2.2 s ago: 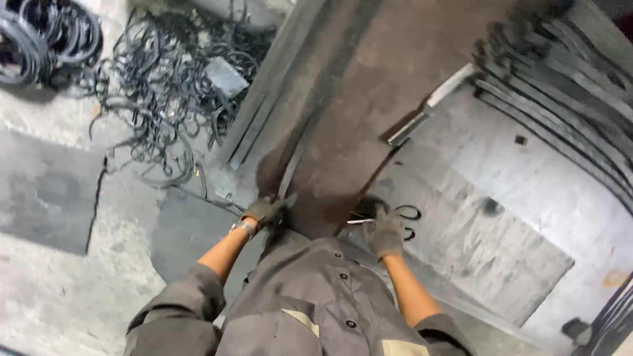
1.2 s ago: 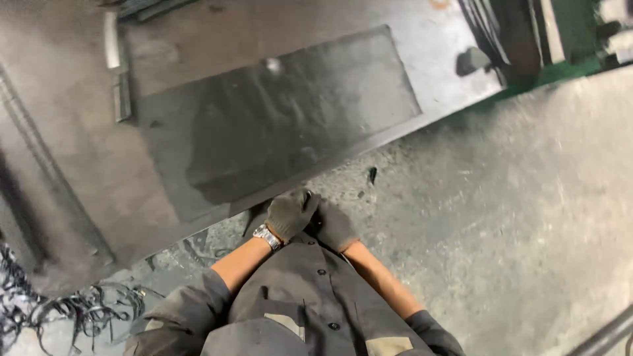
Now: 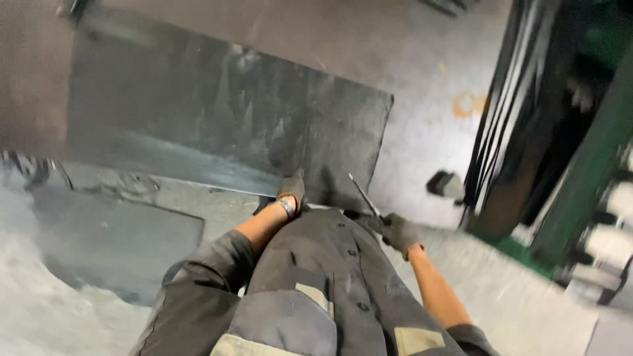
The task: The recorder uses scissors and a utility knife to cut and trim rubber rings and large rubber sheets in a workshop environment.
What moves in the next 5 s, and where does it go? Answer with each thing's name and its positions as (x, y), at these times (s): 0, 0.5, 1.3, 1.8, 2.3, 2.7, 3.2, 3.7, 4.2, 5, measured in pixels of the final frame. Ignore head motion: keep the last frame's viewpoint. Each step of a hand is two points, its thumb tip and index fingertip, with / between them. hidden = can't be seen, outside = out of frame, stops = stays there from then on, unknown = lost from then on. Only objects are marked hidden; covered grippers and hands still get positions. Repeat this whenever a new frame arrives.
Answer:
metal scissors with black handles: (373, 208) (415, 193) (397, 203) (391, 203) (389, 203) (390, 200) (389, 200) (371, 196) (372, 198) (361, 194)
left hand: (297, 176)/(302, 188) (308, 189)/(308, 198) (357, 201)/(357, 201) (359, 203)/(355, 200) (359, 204)/(354, 203) (356, 202)/(342, 201) (355, 203)/(336, 201) (358, 201)/(349, 200) (337, 198)/(325, 196) (335, 197)/(317, 195)
right hand: (368, 222)/(382, 228) (421, 200)/(430, 193) (399, 213)/(408, 205) (392, 213)/(405, 207) (389, 212)/(403, 207) (392, 211)/(403, 203) (396, 210)/(404, 201) (377, 209)/(376, 209) (374, 209)/(387, 205) (368, 203)/(376, 199)

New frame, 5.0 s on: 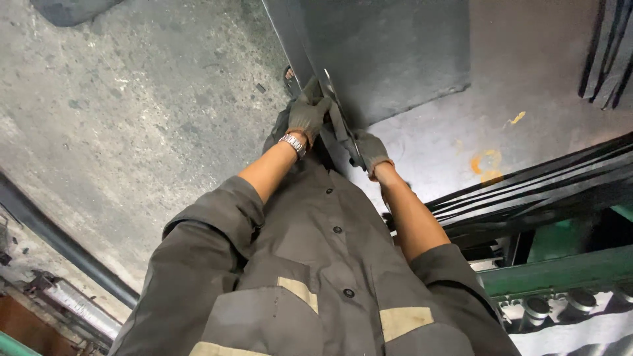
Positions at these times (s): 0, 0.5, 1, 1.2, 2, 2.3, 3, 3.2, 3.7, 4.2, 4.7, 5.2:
metal scissors with black handles: (347, 127) (343, 118) (345, 119) (342, 118) (338, 101) (333, 91) (331, 97) (332, 90) (321, 63) (320, 69) (318, 55) (311, 36)
long black rubber strip: (337, 119) (334, 112) (335, 114) (330, 110) (330, 107) (326, 97) (320, 90) (322, 91) (317, 83) (314, 79) (315, 73) (309, 57)
left hand: (329, 100)/(316, 78) (328, 99)/(320, 77) (326, 96)/(313, 76) (315, 71)/(297, 46) (317, 71)/(305, 50) (313, 59)/(299, 35) (300, 35)/(283, 12) (301, 33)/(284, 12) (300, 28)/(286, 5) outside outside outside
right hand: (345, 140)/(352, 146) (343, 142)/(347, 137) (340, 138)/(347, 132) (341, 131)/(342, 135) (330, 110)/(339, 115) (323, 106)/(337, 107) (336, 103)/(339, 108) (324, 100)/(332, 102) (307, 89)/(315, 81) (317, 75)/(326, 84) (315, 77)/(322, 74) (308, 61)/(314, 55)

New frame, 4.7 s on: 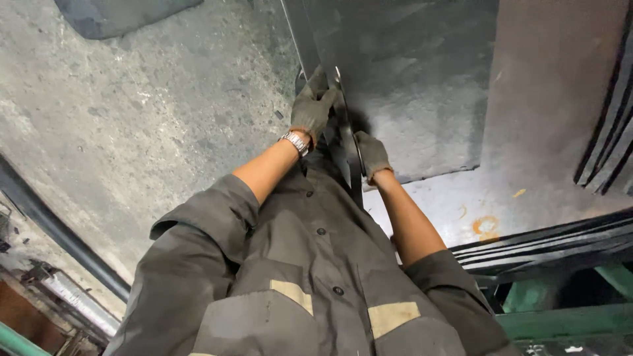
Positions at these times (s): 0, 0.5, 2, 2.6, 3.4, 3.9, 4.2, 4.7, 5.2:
metal scissors with black handles: (351, 129) (347, 113) (348, 117) (340, 88) (338, 84) (332, 64) (330, 61) (328, 65) (323, 29)
long black rubber strip: (352, 158) (349, 146) (341, 139) (342, 143) (353, 115) (340, 104) (337, 103) (334, 99) (333, 64)
left hand: (335, 92)/(321, 68) (333, 90)/(322, 68) (342, 131)/(336, 147) (335, 121)/(327, 128) (316, 28)/(300, 2) (314, 23)/(304, 2) outside outside outside
right hand: (347, 148)/(352, 144) (342, 135)/(347, 128) (347, 129)/(352, 128) (343, 104)/(345, 102) (330, 82)/(340, 101) (334, 74)/(338, 84) (326, 68)/(336, 80) (326, 71)/(339, 83) (319, 45)/(329, 50)

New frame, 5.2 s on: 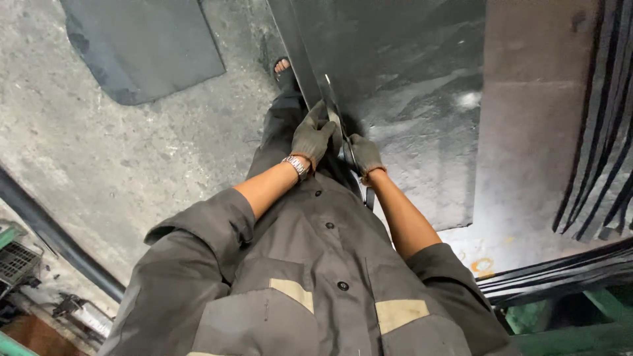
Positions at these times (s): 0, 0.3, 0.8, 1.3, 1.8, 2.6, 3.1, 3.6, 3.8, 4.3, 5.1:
metal scissors with black handles: (344, 132) (344, 137) (341, 134) (336, 112) (335, 108) (332, 83) (329, 90) (325, 69) (321, 58) (321, 60) (315, 24)
long black rubber strip: (360, 182) (354, 176) (346, 167) (340, 146) (339, 143) (332, 121) (328, 108) (326, 94) (324, 87) (323, 87) (315, 62)
left hand: (333, 123)/(323, 98) (321, 93)/(312, 71) (321, 86)/(308, 59) (321, 87)/(309, 59) (310, 51)/(295, 25) (309, 48)/(297, 25) (299, 14)/outside (299, 13)/outside (297, 6)/outside outside outside
right hand: (342, 145)/(349, 145) (340, 142)/(348, 143) (338, 141)/(348, 145) (334, 118)/(343, 123) (326, 112)/(339, 120) (327, 87)/(336, 95) (321, 86)/(331, 95) (321, 74)/(330, 81) (317, 53)/(323, 64) (311, 57)/(323, 66) (303, 22)/(315, 31)

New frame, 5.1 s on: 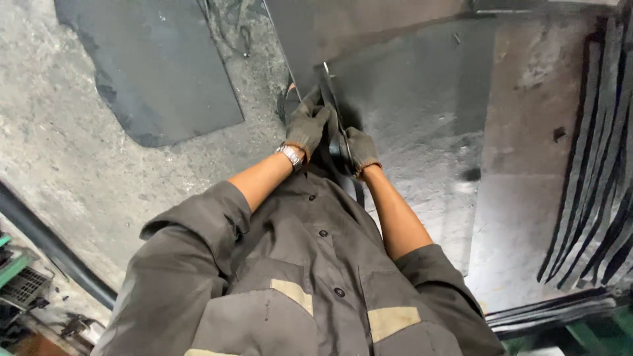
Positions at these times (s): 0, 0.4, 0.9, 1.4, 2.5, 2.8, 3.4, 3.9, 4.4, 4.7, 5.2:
metal scissors with black handles: (341, 124) (338, 125) (338, 126) (333, 110) (373, 119) (373, 119) (373, 119) (375, 110) (372, 117) (339, 166) (394, 190)
long black rubber strip: (350, 180) (350, 177) (349, 175) (339, 161) outside outside outside outside outside stops
left hand: (327, 107)/(320, 87) (321, 81)/(311, 64) (316, 79)/(310, 61) (316, 81)/(318, 70) (423, 36)/(437, 31) outside outside outside (334, 8)/outside (324, 165)/(344, 151) (416, 217)/(413, 214)
right hand: (337, 136)/(345, 138) (333, 133)/(343, 138) (330, 133)/(343, 139) (326, 116)/(339, 126) outside unknown

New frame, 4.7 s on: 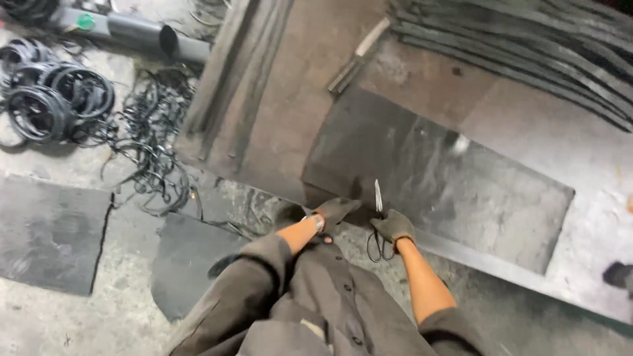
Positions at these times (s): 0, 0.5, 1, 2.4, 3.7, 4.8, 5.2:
metal scissors with black handles: (380, 218) (441, 196) (506, 137) (535, 261) (555, 268) (545, 266) (546, 267)
left hand: (356, 217)/(360, 199) (464, 190)/(462, 191) (545, 124)/(555, 134) (521, 253)/(515, 249) (543, 267)/(534, 271) (553, 272)/(539, 268) (551, 270)/(538, 269)
right hand: (377, 222)/(387, 218) (469, 266)/(478, 255) (596, 294)/(598, 288) (581, 286)/(586, 280) (596, 290)/(598, 287) (591, 288)/(585, 282) (591, 290)/(590, 286)

